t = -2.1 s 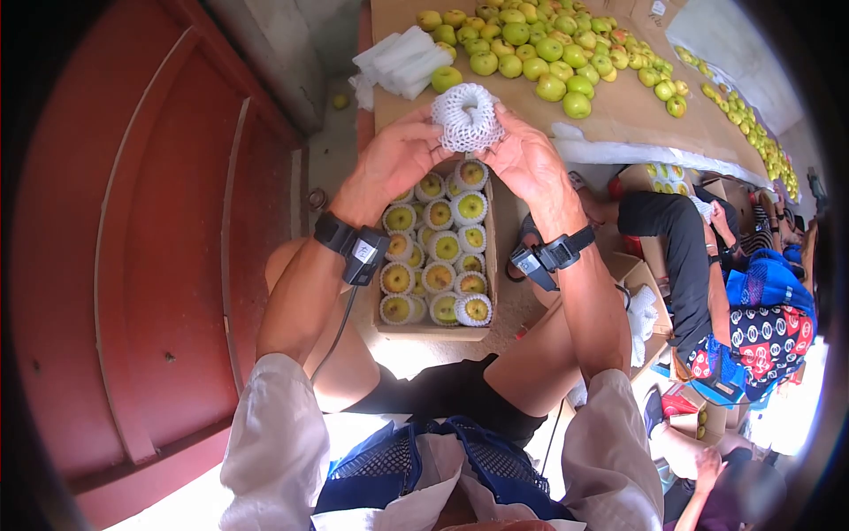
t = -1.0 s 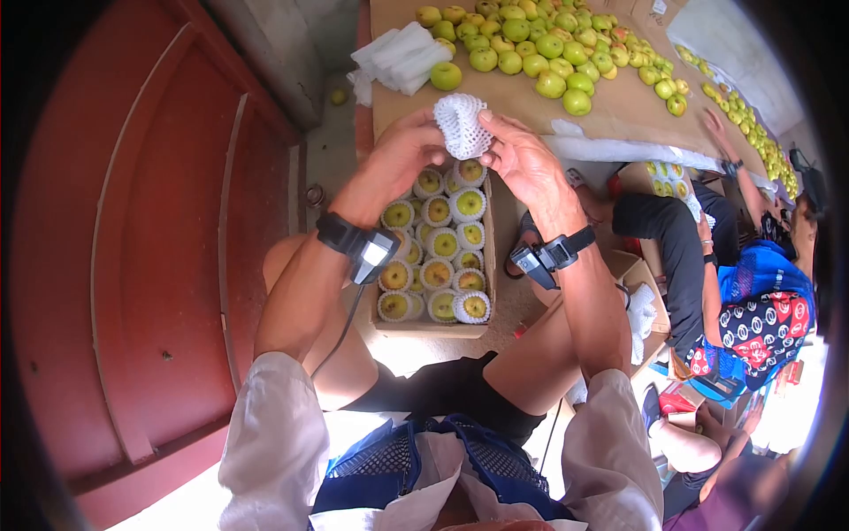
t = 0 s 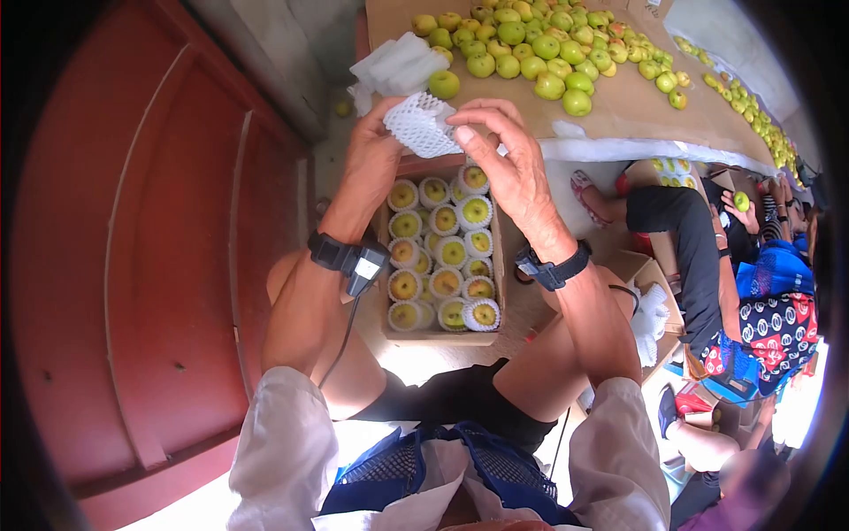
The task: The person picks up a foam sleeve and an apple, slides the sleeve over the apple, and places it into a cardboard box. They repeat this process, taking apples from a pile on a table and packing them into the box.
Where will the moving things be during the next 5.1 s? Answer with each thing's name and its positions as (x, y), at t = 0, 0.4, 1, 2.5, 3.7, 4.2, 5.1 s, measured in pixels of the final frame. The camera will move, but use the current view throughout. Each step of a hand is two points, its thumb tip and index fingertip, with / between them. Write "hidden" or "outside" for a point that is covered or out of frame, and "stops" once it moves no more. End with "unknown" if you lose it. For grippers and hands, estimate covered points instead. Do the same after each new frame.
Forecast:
white foam net sleeve: (422, 125) (426, 127) (427, 129) (447, 130) (415, 101) (401, 97) (387, 90)
green apple: (576, 102) (576, 102) (576, 102) (576, 102) hidden (565, 96) (497, 101)
left hand: (421, 124)/(422, 98) (422, 126)/(423, 101) (426, 129)/(427, 103) (398, 106)/(438, 100) (379, 94)/(394, 78) (360, 92)/(380, 77) (345, 88)/(365, 71)
right hand: (462, 135)/(456, 122) (470, 138)/(459, 117) (446, 150)/(450, 130) (480, 115)/(459, 115) (548, 97)/(562, 84) (565, 106)/(585, 93) (533, 91)/(518, 96)

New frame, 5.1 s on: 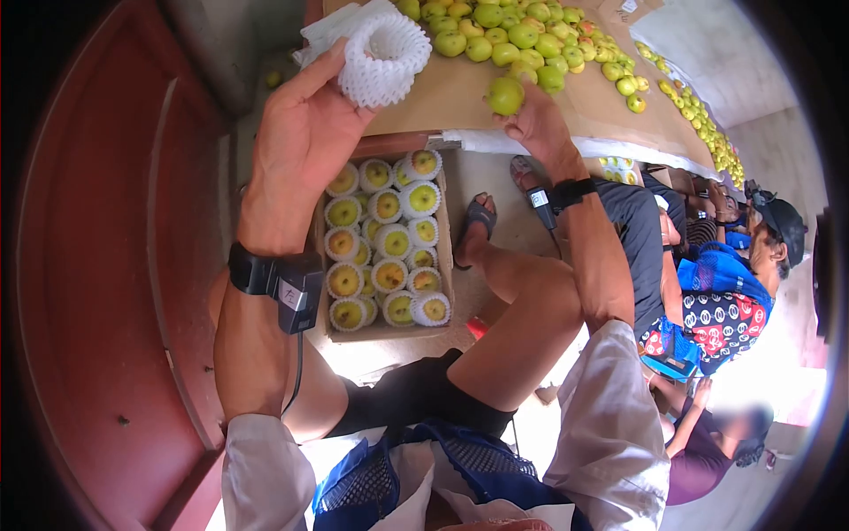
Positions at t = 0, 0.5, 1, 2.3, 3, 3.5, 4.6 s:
white foam net sleeve: (385, 60) (387, 57) (384, 57) (393, 61) (399, 63) (436, 90) (468, 97)
green apple: (505, 96) (457, 100) (466, 104) (466, 104) (466, 104) hidden (470, 96)
yellow-green apple: (523, 74) (523, 74) (523, 74) (537, 111) stops
left hand: (332, 48)/(358, 30) (337, 43)/(359, 27) (335, 45)/(356, 30) (340, 47)/(364, 31) (347, 53)/(372, 37) (400, 70)/(421, 57) (452, 72)/(452, 76)
right hand: (519, 84)/(498, 85) (437, 115)/(462, 80) (466, 100)/(484, 83) (525, 121)/(545, 99) (533, 100)/(530, 90) (479, 61)/(447, 62) (491, 78)/(484, 83)

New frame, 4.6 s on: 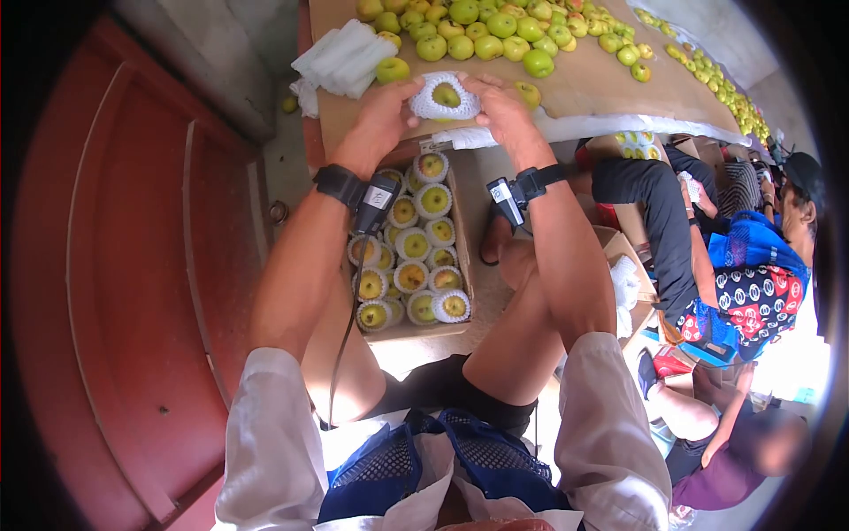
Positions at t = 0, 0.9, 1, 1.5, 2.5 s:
white foam net sleeve: (444, 98) (440, 105) (440, 104) (429, 98) (424, 92)
green apple: (446, 97) (441, 101) (441, 101) (428, 93) (423, 86)
left hand: (421, 79)/(424, 82) (413, 84)/(417, 93) (412, 85)/(419, 93) (400, 83)/(415, 86) (399, 74)/(417, 74)
right hand: (461, 75)/(460, 80) (455, 76)/(459, 86) (455, 75)/(460, 84) (447, 66)/(448, 74) (451, 55)/(443, 64)

